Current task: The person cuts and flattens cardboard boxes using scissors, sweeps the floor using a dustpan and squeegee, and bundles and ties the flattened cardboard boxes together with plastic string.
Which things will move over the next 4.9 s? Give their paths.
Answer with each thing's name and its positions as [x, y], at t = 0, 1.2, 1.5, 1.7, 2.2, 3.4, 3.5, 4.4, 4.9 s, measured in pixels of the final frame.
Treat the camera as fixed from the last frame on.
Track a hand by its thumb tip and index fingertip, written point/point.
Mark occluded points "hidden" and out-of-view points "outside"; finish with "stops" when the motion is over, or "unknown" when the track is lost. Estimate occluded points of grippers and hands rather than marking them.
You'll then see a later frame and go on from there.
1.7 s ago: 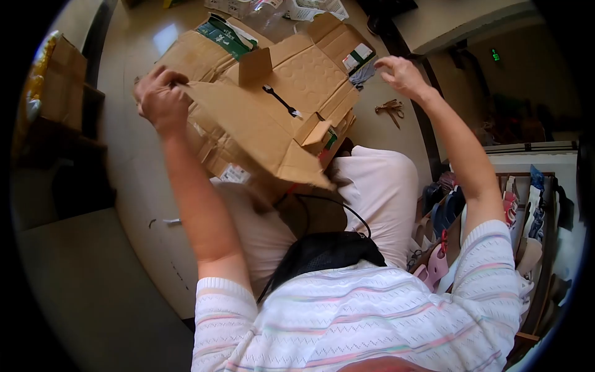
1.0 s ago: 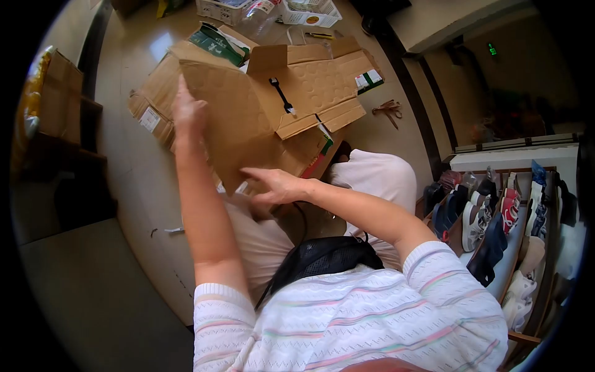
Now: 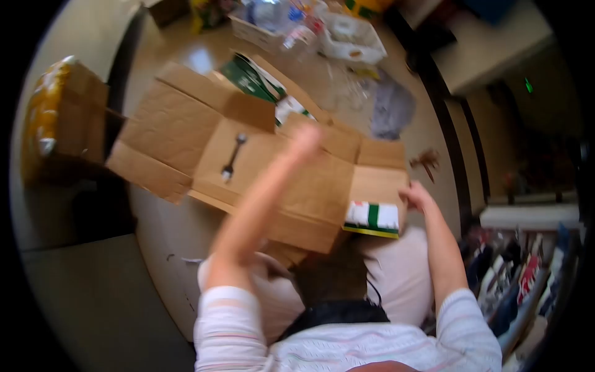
green and yellow flattened cardboard box: [265, 172] [247, 179] [250, 188] [258, 188] [256, 196] [231, 128] [223, 111] [259, 170] [265, 164]
left hand: [324, 146]/[324, 129] [303, 181]/[309, 183] [305, 129]/[316, 136] [295, 150]/[297, 146] [283, 167]/[284, 154] [157, 163]/[152, 154] [154, 165]/[150, 155] [230, 184]/[200, 191] [234, 183]/[203, 199]
right hand: [399, 190]/[398, 186] [303, 195]/[331, 170] [300, 202]/[320, 177] [293, 213]/[311, 183] [334, 198]/[347, 188] [417, 89]/[402, 55] [451, 68]/[418, 37] [350, 238]/[336, 233] [347, 232]/[335, 218]

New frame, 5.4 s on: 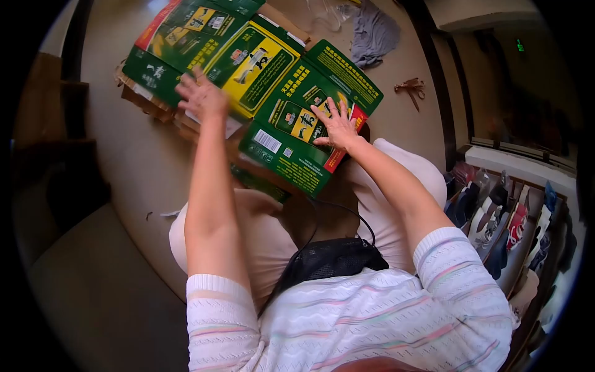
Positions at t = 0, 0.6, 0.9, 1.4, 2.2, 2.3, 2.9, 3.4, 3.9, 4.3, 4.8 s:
green and yellow flattened cardboard box: [251, 70] [255, 64] [262, 57] [301, 42] [301, 42] [301, 42] [301, 42] hidden hidden hidden hidden
left hand: [229, 89]/[196, 71] [277, 113]/[264, 67] [279, 110]/[265, 63] [340, 95]/[323, 67] [473, 77]/[449, 61] [460, 71]/[440, 58] [492, 52]/[482, 45] [483, 35]/[476, 29] [516, 67]/[512, 64] [518, 73]/[514, 71] [520, 74]/[517, 72]
right hand: [317, 144]/[313, 108] [329, 137]/[324, 113] [428, 161]/[424, 150] [452, 180]/[450, 171] [508, 191]/[505, 190] [510, 188]/[507, 187] [521, 174]/[518, 176] [529, 135]/[527, 138] [530, 139]/[528, 138] [535, 141]/[533, 141] [547, 142]/[545, 145]

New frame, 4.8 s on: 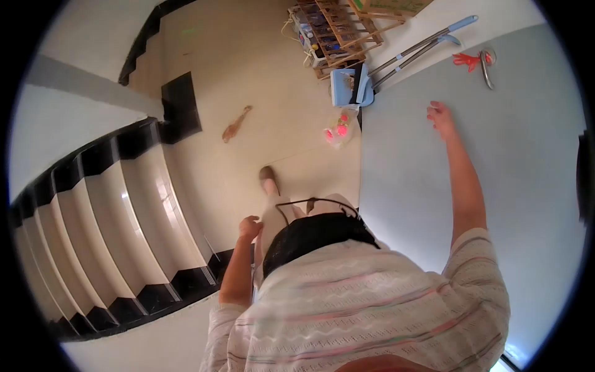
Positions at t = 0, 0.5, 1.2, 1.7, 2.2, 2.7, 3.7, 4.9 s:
blue long-handled dustpan: [349, 87] [349, 87] [330, 93] [259, 126] [216, 115] [193, 118] [192, 99] [190, 97]
blue squeegee broom: [361, 84] [361, 84] [342, 91] [256, 116] [216, 113] [194, 84] [237, 35] [224, 15]
left hand: [261, 224]/[257, 218] [278, 209]/[274, 210] [296, 139]/[291, 137] [270, 60]/[250, 65] [174, 118]/[170, 106] [139, 123]/[135, 110] [131, 76]/[125, 74] [130, 77]/[125, 75]
right hand: [428, 107]/[431, 103] [425, 42]/[441, 49] [393, 28]/[397, 33] [261, 84]/[264, 75] [166, 95]/[179, 102] [182, 43]/[182, 46] [257, 4]/[258, 6] [232, 9]/[231, 6]

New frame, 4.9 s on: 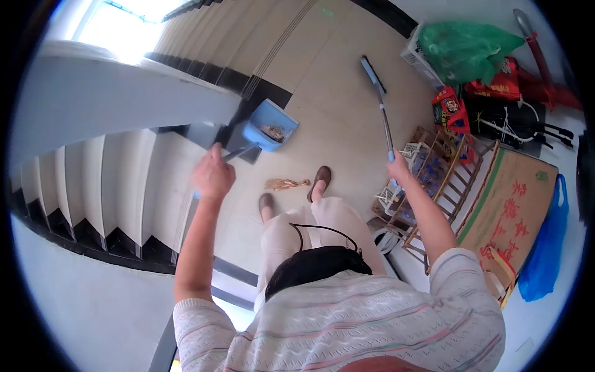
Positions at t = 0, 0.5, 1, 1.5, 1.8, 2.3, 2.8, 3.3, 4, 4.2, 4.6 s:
blue long-handled dustpan: [270, 126] [270, 128] [257, 136] stops
blue squeegee broom: [375, 79] [300, 125] [296, 113] [249, 137] [245, 139] [242, 134] [242, 139] [245, 137] stops
left hand: [225, 166]/[218, 146] [216, 176]/[217, 164] [184, 174]/[176, 146] [194, 173]/[191, 162] [198, 174]/[194, 163] [180, 164]/[185, 163] [196, 174]/[196, 165] [178, 189]/[166, 171] [306, 267]/[308, 262] [301, 270]/[304, 264] [291, 267]/[293, 262]
right hand: [388, 169]/[392, 153] [337, 257]/[340, 235] [305, 201]/[306, 186] [196, 186]/[198, 169] [166, 186]/[170, 176] [172, 188]/[169, 175] [200, 212]/[199, 198] [368, 318]/[372, 314] [337, 316]/[338, 312] [341, 307]/[343, 303] [360, 279]/[367, 274]

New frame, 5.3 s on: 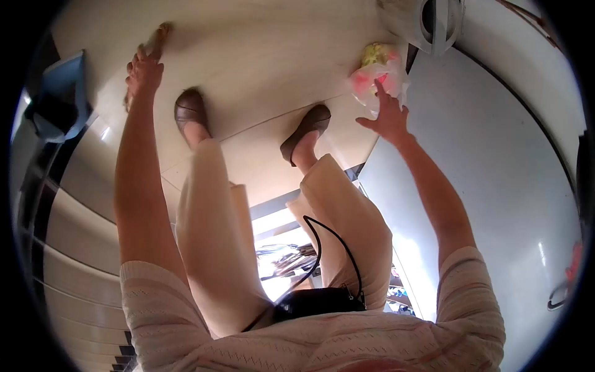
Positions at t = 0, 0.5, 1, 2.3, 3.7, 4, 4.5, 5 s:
bundle of tan plastic string: [149, 54] [234, 130] [257, 228] [140, 266] hidden hidden hidden hidden
small clear bag with pink and yellow contents: [377, 79] [372, 89] [151, 148] [111, 163] stops
left hand: [155, 60]/[142, 48] [227, 160]/[232, 152] [292, 241]/[285, 225] [159, 268]/[166, 253] unknown
right hand: [365, 115]/[378, 80] [399, 117]/[396, 102] [176, 256]/[165, 240] [418, 293]/[419, 268] unknown

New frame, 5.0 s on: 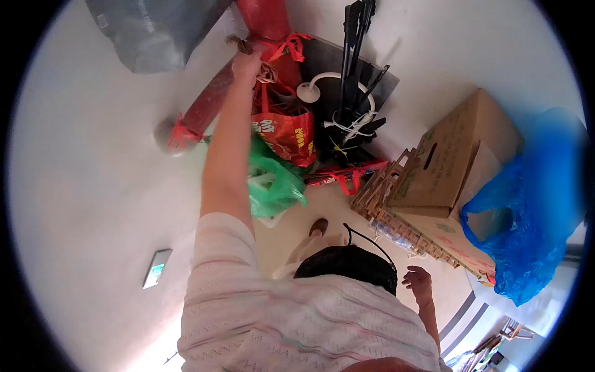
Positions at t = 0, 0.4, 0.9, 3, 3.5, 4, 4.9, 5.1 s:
bundle of tan plastic string: [255, 60] [258, 63] [258, 47] [301, 86] stops
large blue plastic bag: [525, 214] [525, 214] [525, 214] hidden [524, 235] [525, 233] [518, 221] [527, 221]
left hand: [255, 47]/[250, 51] [248, 54]/[241, 48] [260, 46]/[256, 37] unknown

